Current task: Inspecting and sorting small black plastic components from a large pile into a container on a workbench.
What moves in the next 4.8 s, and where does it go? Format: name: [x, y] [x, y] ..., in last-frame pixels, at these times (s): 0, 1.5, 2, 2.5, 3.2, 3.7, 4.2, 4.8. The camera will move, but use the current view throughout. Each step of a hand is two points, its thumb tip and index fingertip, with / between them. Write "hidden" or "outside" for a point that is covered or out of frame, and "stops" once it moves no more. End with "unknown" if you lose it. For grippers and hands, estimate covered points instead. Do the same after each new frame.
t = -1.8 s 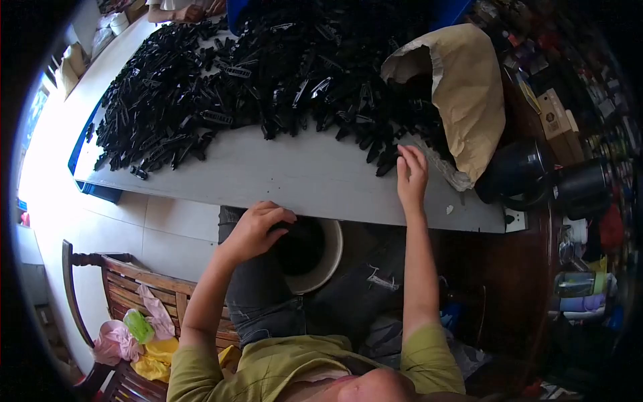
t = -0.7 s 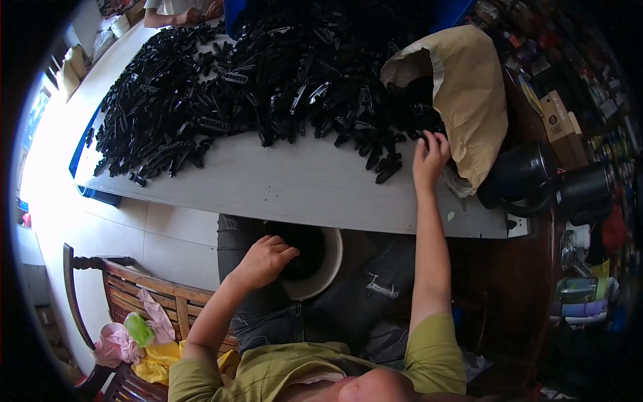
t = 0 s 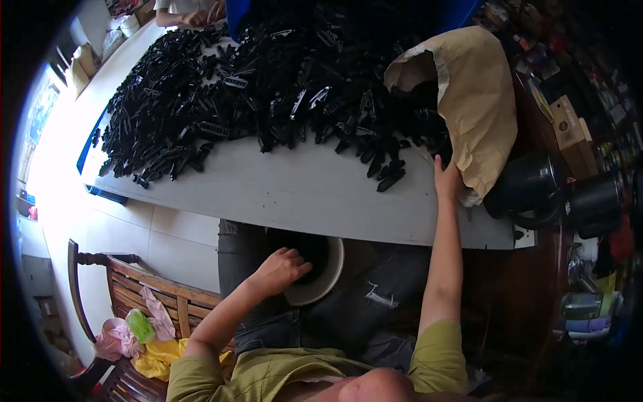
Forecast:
long black plastic clip: hidden hidden hidden [300, 187] [295, 211] [290, 219] [288, 223] hidden
small black plastic cap: hidden hidden hidden hidden [357, 198] [315, 223] [303, 224] hidden
left hand: [297, 272]/[305, 267] [400, 190]/[408, 162] [334, 201]/[347, 179] [296, 202]/[307, 171] [289, 218]/[288, 206] [284, 224]/[285, 212] [288, 229]/[291, 216] [286, 199]/[284, 186]
right hand: [436, 155]/[458, 145] [416, 162]/[423, 149] [354, 182]/[363, 162] [364, 174]/[368, 163] [358, 193]/[359, 181] [311, 229]/[315, 212] [305, 232]/[306, 214] [334, 213]/[334, 198]

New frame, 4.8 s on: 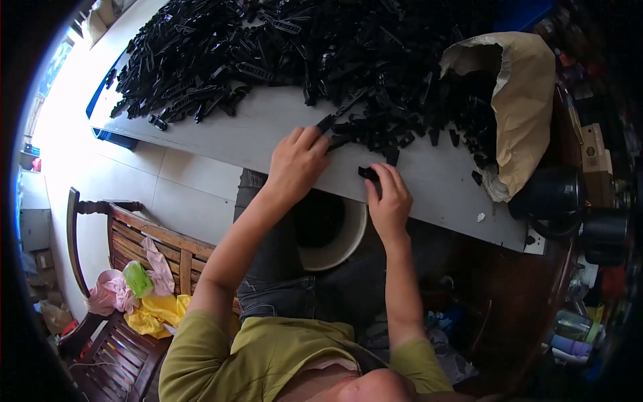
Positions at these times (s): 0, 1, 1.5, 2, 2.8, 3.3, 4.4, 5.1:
long black plastic clip: [332, 145] [325, 179] [328, 190] hidden hidden hidden hidden hidden
small black plastic cap: [369, 174] [354, 184] [344, 194] hidden hidden hidden hidden hidden
long black plastic clip: [323, 126] [323, 126] [323, 126] [309, 137] [318, 174] [321, 173] hidden hidden
small black plastic cap: hidden hidden hidden [413, 168] [343, 180] [341, 179] hidden hidden
long black plastic clip: hidden hidden hidden hidden hidden hidden [324, 152] [319, 169]
small black plastic cap: hidden hidden hidden [357, 154] [357, 154] [357, 154] [356, 166] [342, 173]
left hand: [324, 158]/[326, 143] [320, 189]/[323, 176] [322, 196]/[326, 182] [300, 144]/[297, 134] [320, 182]/[325, 170] [321, 180]/[325, 169] [314, 153]/[324, 142] [320, 182]/[325, 168]
right hand: [372, 180]/[375, 164] [353, 193]/[353, 175] [358, 184]/[364, 171] [404, 167]/[413, 163] [337, 189]/[339, 171] [340, 186]/[341, 168] [349, 168]/[358, 158] [341, 169]/[341, 154]

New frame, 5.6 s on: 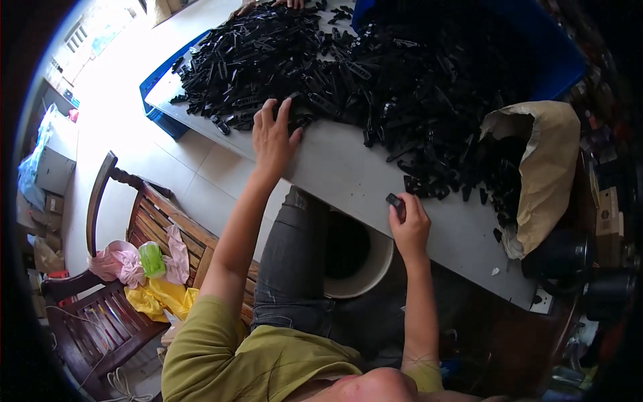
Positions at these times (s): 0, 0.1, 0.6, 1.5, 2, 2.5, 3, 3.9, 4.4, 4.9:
long black plastic clip: hidden hidden [343, 141] [362, 203] [362, 203] [363, 214] [363, 216] [363, 216] hidden hidden
small black plastic cap: [396, 203] [393, 203] [389, 200] [388, 208] [379, 210] [374, 219] [373, 221] hidden hidden hidden
long black plastic clip: hidden hidden hidden hidden hidden hidden hidden [356, 197] [362, 209] [362, 209]
small black plastic cap: hidden hidden hidden hidden hidden hidden [425, 192] [380, 204] [373, 214] [373, 214]
small black plastic cap: hidden hidden hidden hidden hidden hidden hidden [404, 182] [408, 189] [413, 195]
left hand: [296, 128]/[293, 105] [298, 129]/[296, 106] [344, 148]/[349, 120] [360, 209]/[365, 198] [360, 212]/[364, 202] [357, 219]/[362, 207] [314, 155]/[326, 145] [351, 204]/[359, 192] [335, 168]/[344, 152] [369, 191]/[373, 171]
right hand: [392, 206]/[399, 196] [391, 207]/[398, 198] [388, 206]/[397, 198] [387, 212]/[393, 199] [374, 214]/[379, 201] [413, 198]/[414, 186] [422, 197]/[423, 184] [372, 210]/[376, 194] [394, 187]/[402, 177] [407, 195]/[407, 183]

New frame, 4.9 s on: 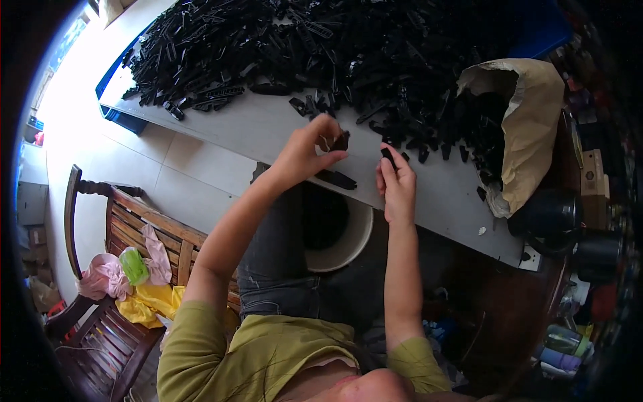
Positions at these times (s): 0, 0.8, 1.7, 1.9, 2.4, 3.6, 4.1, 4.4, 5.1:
long black plastic clip: [340, 142] [347, 169] [339, 184] [339, 184] [339, 184] hidden hidden hidden hidden
small black plastic cap: [388, 158] [366, 164] [352, 191] [352, 191] [352, 191] hidden hidden hidden hidden
long black plastic clip: hidden [314, 114] [314, 114] [316, 111] [342, 156] hidden hidden hidden hidden
long black plastic clip: [269, 88] [269, 88] [269, 88] [269, 88] [269, 88] [278, 103] [319, 154] stops
small black plastic cap: hidden hidden hidden hidden [287, 115] [299, 130] [352, 156] [352, 162] [341, 163]
left hand: [340, 158]/[342, 136] [336, 163]/[354, 145] [325, 164]/[336, 153] [314, 129]/[328, 118] [340, 154]/[339, 138] [273, 114]/[273, 105] [315, 163]/[320, 149] [315, 165]/[319, 152] [318, 169]/[323, 156]
right hand: [382, 158]/[380, 145] [358, 168]/[366, 156] [382, 172]/[393, 164] [391, 161]/[402, 154] [389, 165]/[384, 150] [300, 135]/[299, 116] [347, 163]/[352, 149] [349, 170]/[355, 155] [338, 173]/[342, 156]

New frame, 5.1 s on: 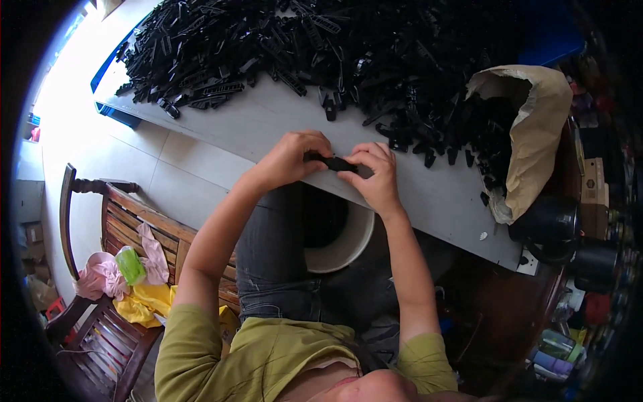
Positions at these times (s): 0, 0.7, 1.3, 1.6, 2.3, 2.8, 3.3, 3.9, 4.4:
long black plastic clip: hidden hidden [336, 155] [340, 162] [339, 186] [339, 186] [339, 186] hidden hidden
small black plastic cap: hidden [349, 131] [381, 161] [368, 173] [353, 192] [353, 192] [353, 192] hidden hidden
long black plastic clip: hidden hidden hidden hidden hidden [370, 127] [351, 165] [346, 183] [334, 182]
small black plastic cap: hidden hidden hidden hidden hidden [400, 154] [405, 161] [369, 178] [355, 186]
left hand: [323, 171]/[329, 157] [292, 95]/[305, 81] [334, 156]/[334, 144] [338, 167]/[343, 155] [344, 137]/[355, 118] [361, 134]/[367, 122] [346, 172]/[355, 154] [339, 194]/[347, 180] [334, 192]/[339, 177]
right hand: [344, 175]/[348, 158] [346, 137]/[350, 128] [372, 163]/[370, 154] [360, 176]/[365, 159] [373, 152]/[372, 142] [401, 155]/[404, 141] [400, 164]/[402, 148] [371, 182]/[377, 170] [350, 193]/[351, 176]

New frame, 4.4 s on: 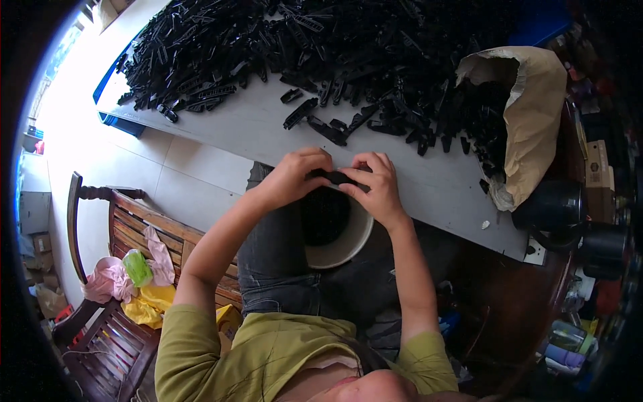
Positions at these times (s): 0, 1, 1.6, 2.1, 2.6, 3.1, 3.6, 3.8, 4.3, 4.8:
long black plastic clip: [327, 131] [323, 162] [323, 165] [332, 168] [334, 175] [334, 175] [334, 175] [334, 175] [334, 175] hidden
small black plastic cap: hidden [359, 147] [360, 171] [345, 172] [347, 175] [347, 175] [347, 175] [347, 175] [347, 175] hidden
long black plastic clip: hidden hidden [365, 120] [365, 120] [350, 136] [335, 154] [338, 154] [340, 154] [337, 153] [341, 184]
small black plastic cap: hidden hidden hidden [423, 147] [431, 158] [363, 156] [365, 157] [370, 161] [358, 159] [354, 194]
left hand: [327, 185]/[330, 171] [313, 169]/[323, 147] [318, 172]/[322, 160] [326, 173]/[328, 160] [356, 126]/[356, 115] [333, 163]/[340, 150] [332, 161]/[335, 148] [334, 162]/[336, 148] [336, 163]/[338, 149] [334, 184]/[339, 172]
right hand: [343, 186]/[342, 169] [350, 155]/[351, 137] [348, 176]/[349, 162] [413, 144]/[422, 138] [438, 157]/[438, 148] [360, 161]/[366, 145] [356, 164]/[363, 149] [359, 166]/[367, 150] [354, 166]/[358, 148] [428, 144]/[435, 136]

